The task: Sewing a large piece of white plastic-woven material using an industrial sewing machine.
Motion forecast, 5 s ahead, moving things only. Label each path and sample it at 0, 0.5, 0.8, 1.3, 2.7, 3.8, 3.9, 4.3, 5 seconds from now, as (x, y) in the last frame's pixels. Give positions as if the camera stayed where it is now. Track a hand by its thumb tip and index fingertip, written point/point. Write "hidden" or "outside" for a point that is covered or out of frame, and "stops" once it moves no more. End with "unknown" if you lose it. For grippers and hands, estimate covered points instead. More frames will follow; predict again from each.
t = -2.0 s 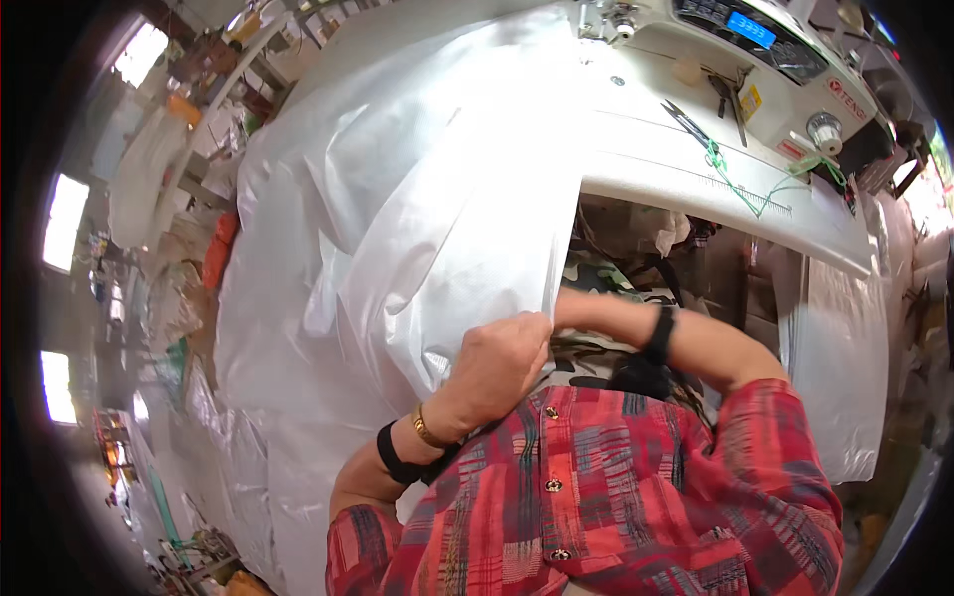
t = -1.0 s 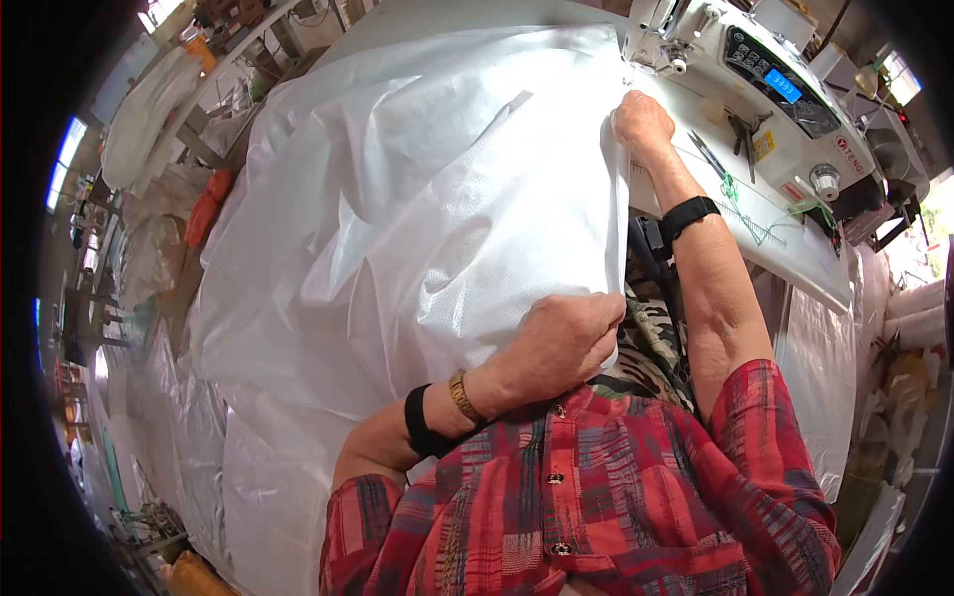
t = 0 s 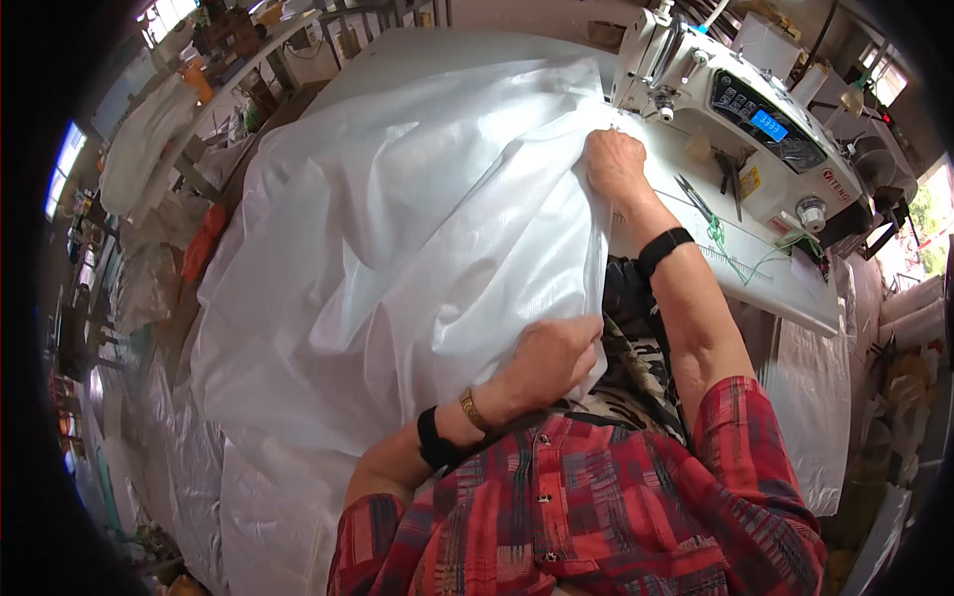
large white woven plastic sheet: (410, 246) (414, 252) (418, 244) (424, 239) (404, 232) (437, 250) (426, 255) (441, 248) (467, 284)
left hand: (592, 347)/(584, 343) (633, 348)/(623, 343) (614, 313)/(608, 307) (617, 282)/(613, 280) (453, 410)/(431, 395) (510, 339)/(495, 327) (505, 337)/(492, 325) (472, 377)/(471, 371) (530, 393)/(530, 384)
right hand: (601, 165)/(597, 160) (614, 206)/(615, 199) (608, 186)/(607, 187) (618, 181)/(620, 179) (607, 292)/(610, 273) (638, 310)/(609, 306) (637, 332)/(636, 341) (643, 333)/(651, 330) (539, 417)/(538, 420)

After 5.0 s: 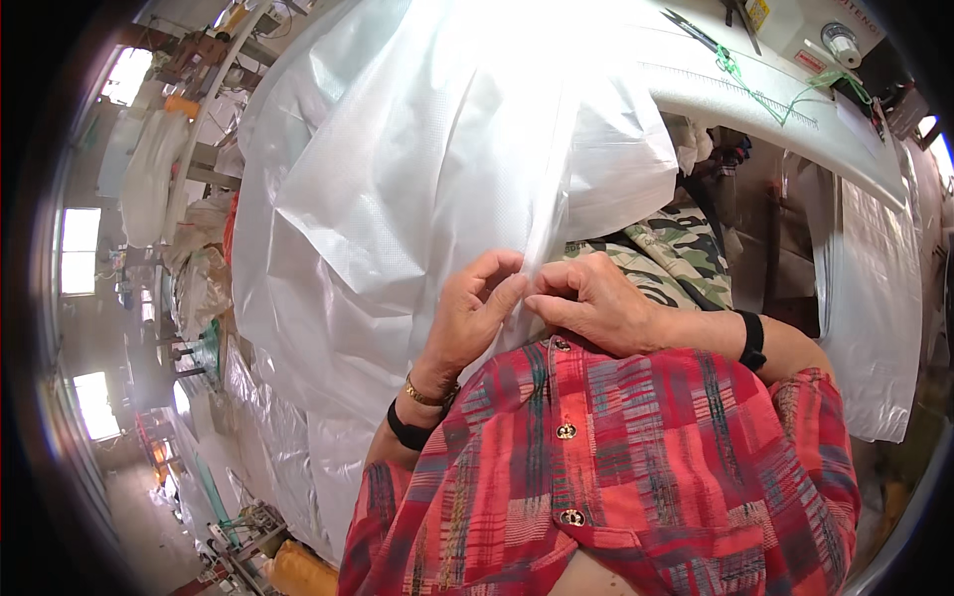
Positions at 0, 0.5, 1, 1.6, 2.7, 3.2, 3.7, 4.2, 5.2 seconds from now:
large white woven plastic sheet: (425, 171) (434, 166) (429, 158) (412, 164) (403, 184) (410, 191) (412, 186) (410, 181) (369, 199)
left hand: (523, 277)/(528, 268) (515, 255)/(510, 264) (498, 261)/(489, 261) (507, 255)/(510, 271) (507, 246)/(500, 252) (534, 292)/(534, 295) (524, 285)/(532, 290) (495, 280)/(502, 282) (540, 292)/(549, 236)
right hand: (534, 305)/(541, 308) (551, 256)/(548, 247) (504, 298)/(512, 287) (636, 204)/(631, 201) (552, 310)/(570, 306) (539, 332)/(551, 318) (540, 350)/(547, 335) (657, 208)/(636, 210) (581, 250)/(558, 220)

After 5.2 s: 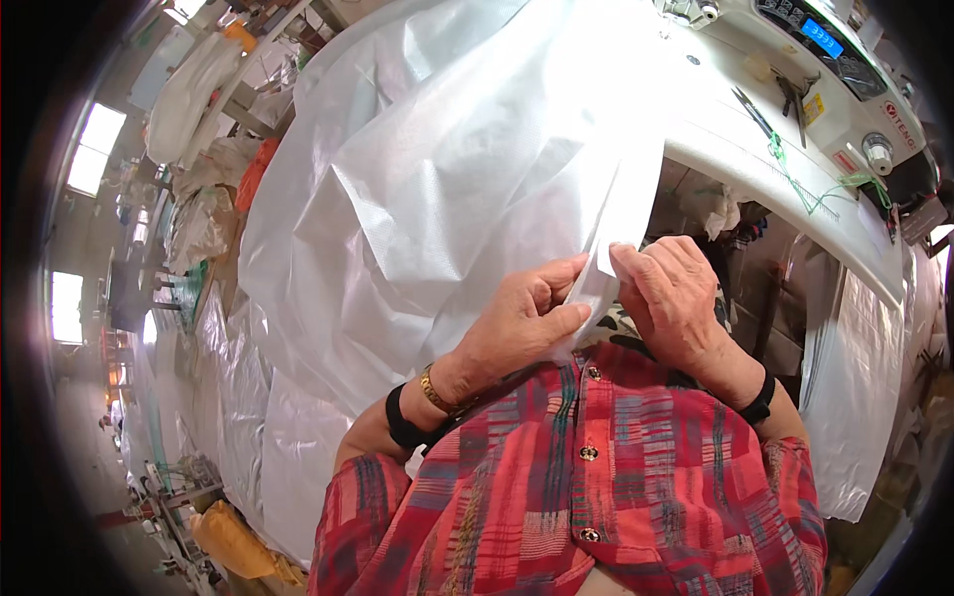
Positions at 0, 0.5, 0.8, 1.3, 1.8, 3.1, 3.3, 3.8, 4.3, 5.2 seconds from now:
large white woven plastic sheet: (444, 179) (446, 185) (445, 176) (515, 75) (472, 123) (457, 133) (459, 132) (457, 144) (456, 128) (473, 121)
left hand: (586, 310)/(600, 262) (581, 275)/(597, 258) (589, 237)/(600, 257) (609, 184)/(604, 183) (600, 282)/(585, 283) (655, 262)/(640, 261) (661, 221)/(649, 220) (675, 208)/(662, 214) (659, 169)/(650, 173) (706, 191)/(685, 193)
right hand: (626, 281)/(619, 249) (613, 283)/(602, 255) (606, 286)/(595, 252) (496, 137)/(500, 120) (591, 261)/(580, 249) (663, 106)/(661, 102) (667, 83)/(666, 81) (679, 102)/(676, 99) (673, 83)/(672, 84) (677, 107)/(684, 123)

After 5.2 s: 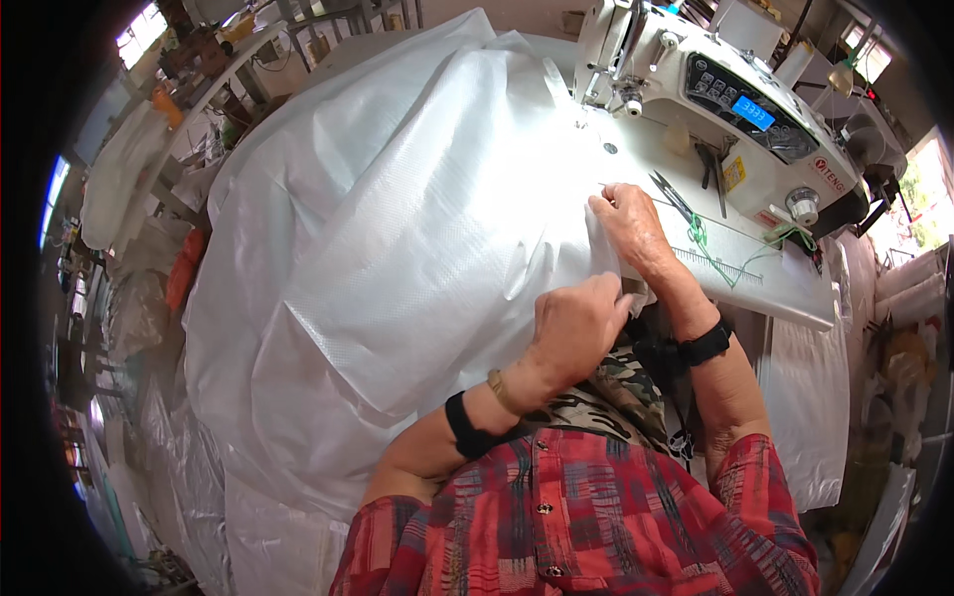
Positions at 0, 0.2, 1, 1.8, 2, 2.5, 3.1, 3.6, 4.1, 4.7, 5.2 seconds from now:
large white woven plastic sheet: (391, 246) (397, 241) (359, 224) (391, 245) (387, 251) (388, 247) (386, 249) (394, 255) (388, 253) (385, 263) (373, 252)
left hand: (629, 300)/(608, 304) (623, 381)/(611, 374) (493, 402)/(500, 384) (499, 330)/(496, 300) (500, 310)/(494, 280) (556, 292)/(554, 280) (532, 289)/(536, 276) (542, 292)/(543, 283) (550, 281)/(543, 288) (564, 287)/(565, 275) (549, 264)/(542, 278)
right hand: (597, 203)/(603, 215) (595, 197)/(600, 208) (566, 183)/(574, 199) (566, 190)/(569, 206) (567, 188)/(570, 203) (563, 191)/(565, 202) (559, 204)/(565, 220) (540, 311)/(535, 313) (549, 328)/(562, 329) (575, 284)/(577, 279) (586, 289)/(573, 278)

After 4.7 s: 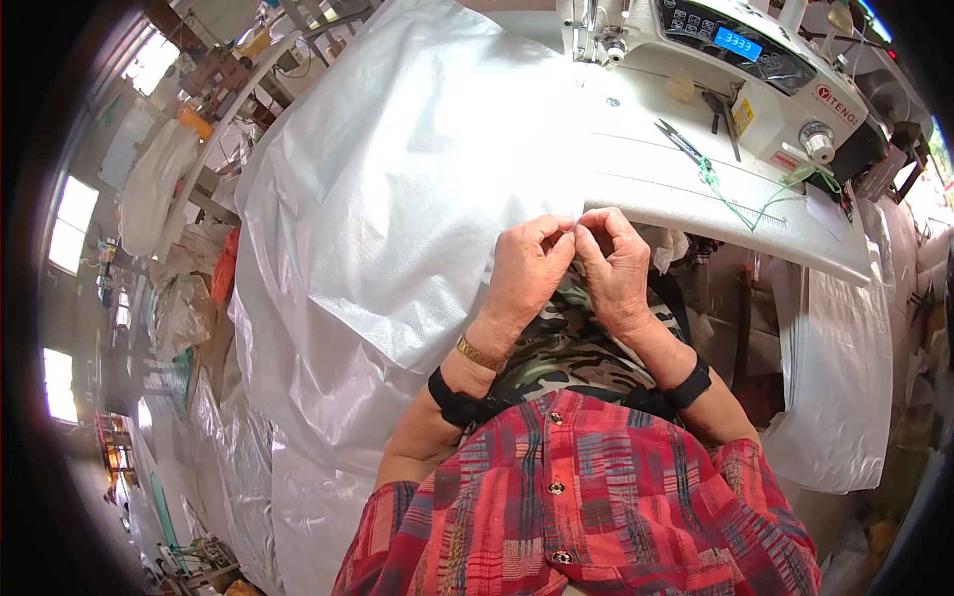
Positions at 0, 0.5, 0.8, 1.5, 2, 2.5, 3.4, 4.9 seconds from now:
large white woven plastic sheet: (400, 223) (389, 215) (394, 186) (398, 212) (393, 228) (401, 231) (392, 217) (415, 158)
left hand: (571, 235)/(573, 224) (553, 214)/(550, 228) (574, 185)/(566, 186) (584, 223)/(583, 238) (597, 233)/(590, 245) (589, 199)/(582, 208) (542, 196)/(530, 166) unknown
right hand: (579, 230)/(583, 226) (593, 236)/(580, 227) (447, 253)/(430, 238) (580, 121)/(600, 126) (598, 145)/(598, 139) (595, 132)/(594, 130) (597, 163)/(596, 154) (582, 138)/(584, 126)

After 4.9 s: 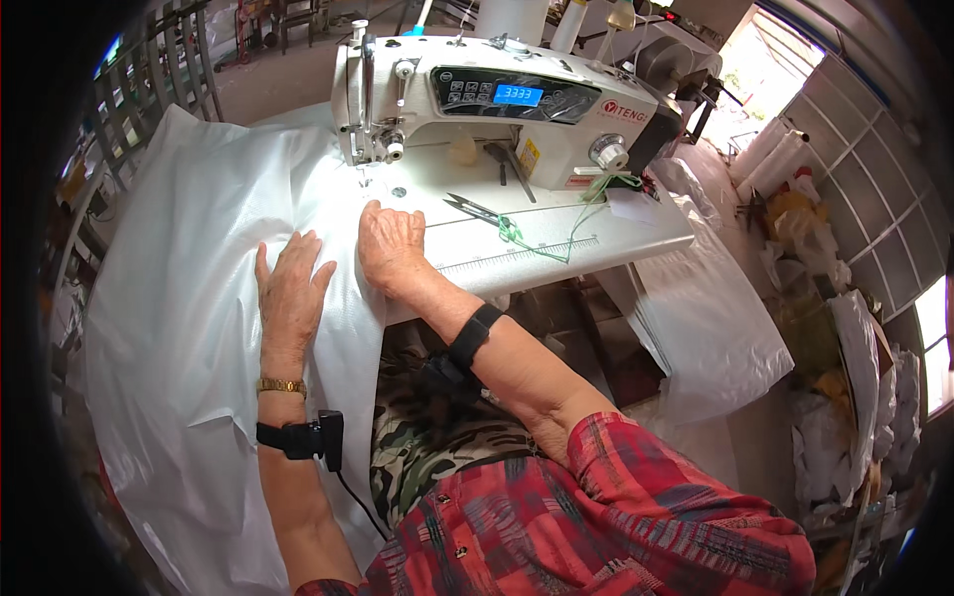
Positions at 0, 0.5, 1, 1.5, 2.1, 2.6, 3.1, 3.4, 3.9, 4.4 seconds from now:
large white woven plastic sheet: (231, 320) (224, 349) (218, 355) (215, 364) (215, 357) (214, 350) (218, 345) (216, 337) (206, 332) (173, 352)

